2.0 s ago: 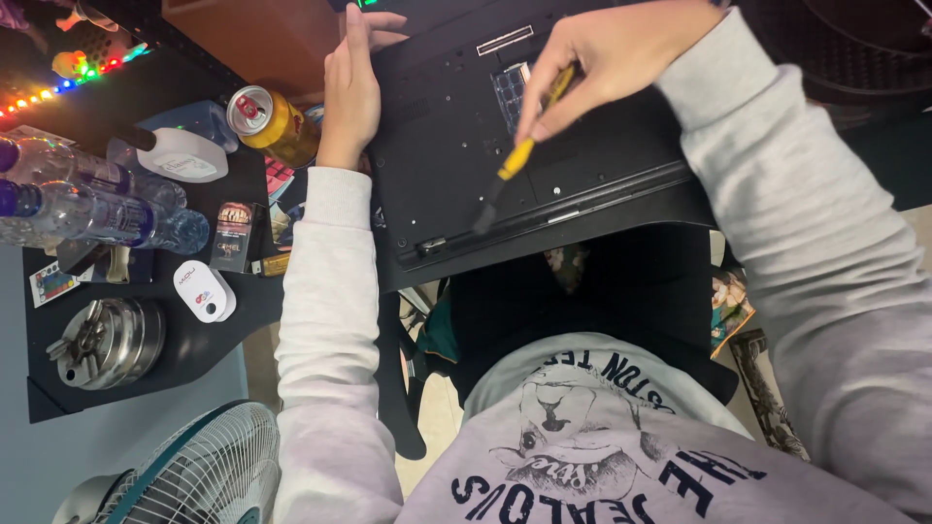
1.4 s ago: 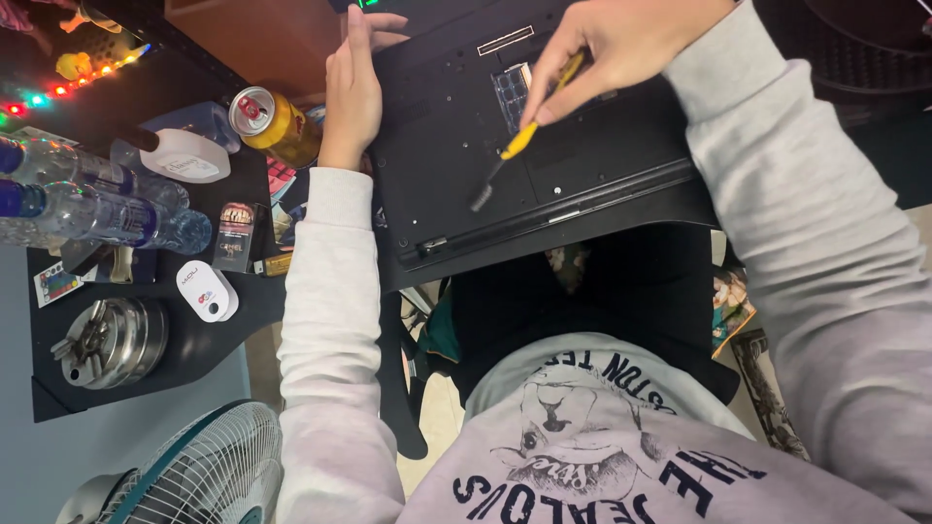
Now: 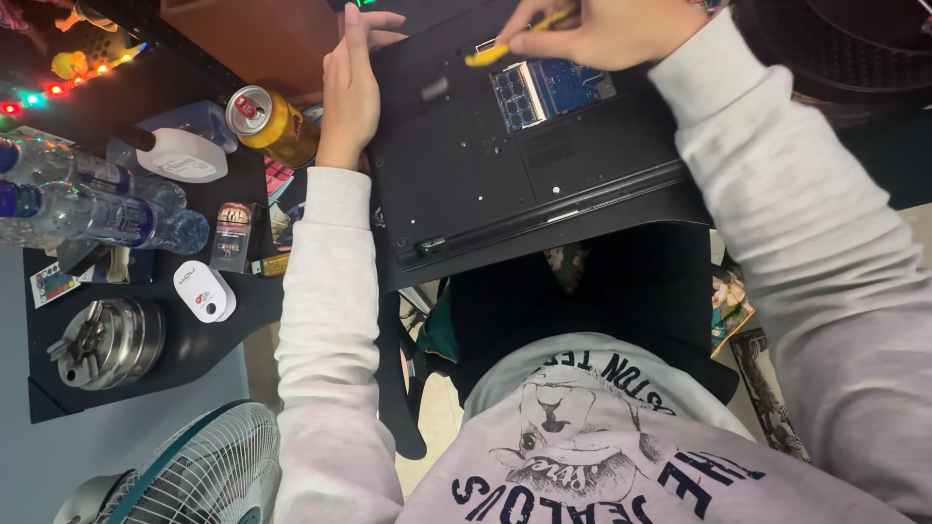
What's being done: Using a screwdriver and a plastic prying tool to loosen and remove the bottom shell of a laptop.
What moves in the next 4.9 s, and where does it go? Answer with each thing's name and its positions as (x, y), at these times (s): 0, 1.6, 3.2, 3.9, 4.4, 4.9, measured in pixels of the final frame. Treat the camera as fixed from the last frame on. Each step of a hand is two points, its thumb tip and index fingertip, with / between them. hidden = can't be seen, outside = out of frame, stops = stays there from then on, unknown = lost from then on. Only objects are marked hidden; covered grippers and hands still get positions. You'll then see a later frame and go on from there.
yellow and black toothbrush: (497, 51) (494, 12) (510, 11) (505, 29) (500, 28) (492, 45)
left hand: (346, 17)/(405, 27) (353, 17)/(405, 24) (424, 66)/(404, 11) (422, 66)/(403, 11) (422, 62)/(403, 16) (380, 28)/(403, 29)
right hand: (512, 39)/(502, 40) (511, 20)/(499, 15) (528, 10)/(510, 11) (521, 26)/(511, 23) (518, 25)/(507, 22) (510, 35)/(500, 31)

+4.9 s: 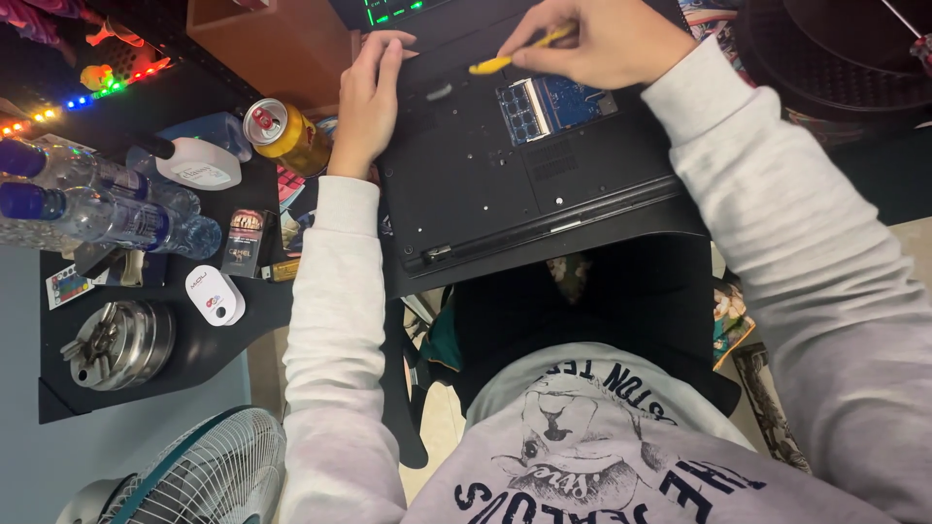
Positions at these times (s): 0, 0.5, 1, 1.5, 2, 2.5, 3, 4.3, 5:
yellow and black toothbrush: (499, 63) (503, 38) (509, 30) (506, 59) (509, 46) (512, 32) (511, 61) (515, 180) (533, 168)
right hand: (516, 54)/(507, 50) (519, 39)/(512, 34) (526, 36)/(516, 31) (527, 46)/(517, 41) (531, 38)/(520, 32) (532, 38)/(520, 30) (535, 56)/(522, 51) (526, 167)/(506, 170) (547, 152)/(528, 158)

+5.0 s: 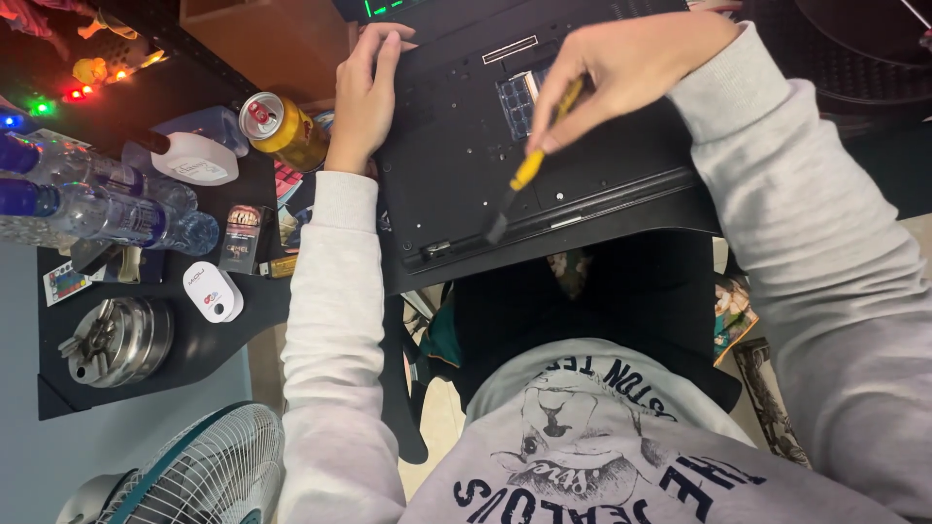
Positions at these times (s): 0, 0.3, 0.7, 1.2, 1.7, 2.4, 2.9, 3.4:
yellow and black toothbrush: (532, 162) (548, 165) (554, 151) (565, 141) (554, 125) (567, 137) (550, 104) (538, 65)
right hand: (547, 145)/(527, 151) (558, 146)/(542, 153) (570, 133)/(552, 136) (582, 120)/(560, 123) (584, 115)/(563, 124) (588, 116)/(564, 121) (571, 88)/(552, 89) (565, 63)/(547, 66)

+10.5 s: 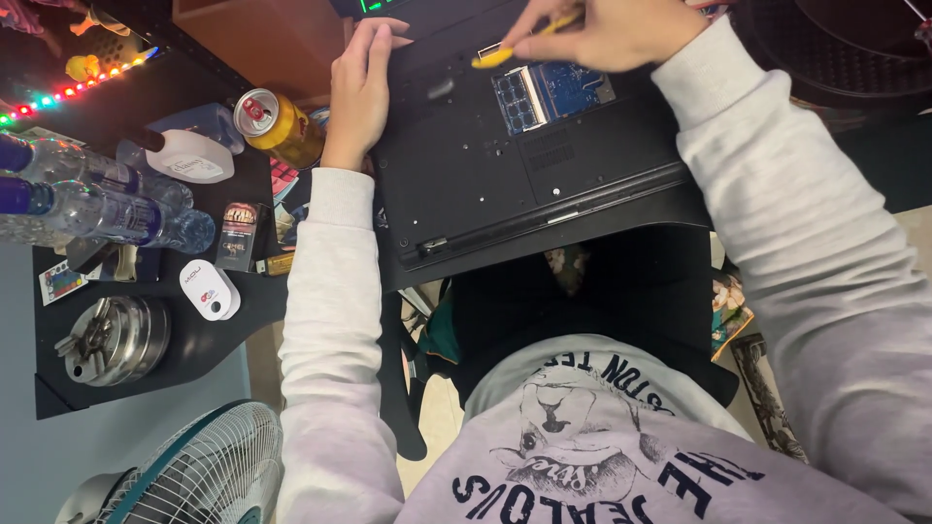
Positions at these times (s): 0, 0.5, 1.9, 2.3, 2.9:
yellow and black toothbrush: (499, 55) (484, 49) hidden (502, 39) (512, 31)
left hand: (380, 31)/(406, 35) (376, 30)/(405, 34) (430, 67)/(412, 24) stops
right hand: (518, 49)/(510, 48) (501, 46)/(491, 41) unknown

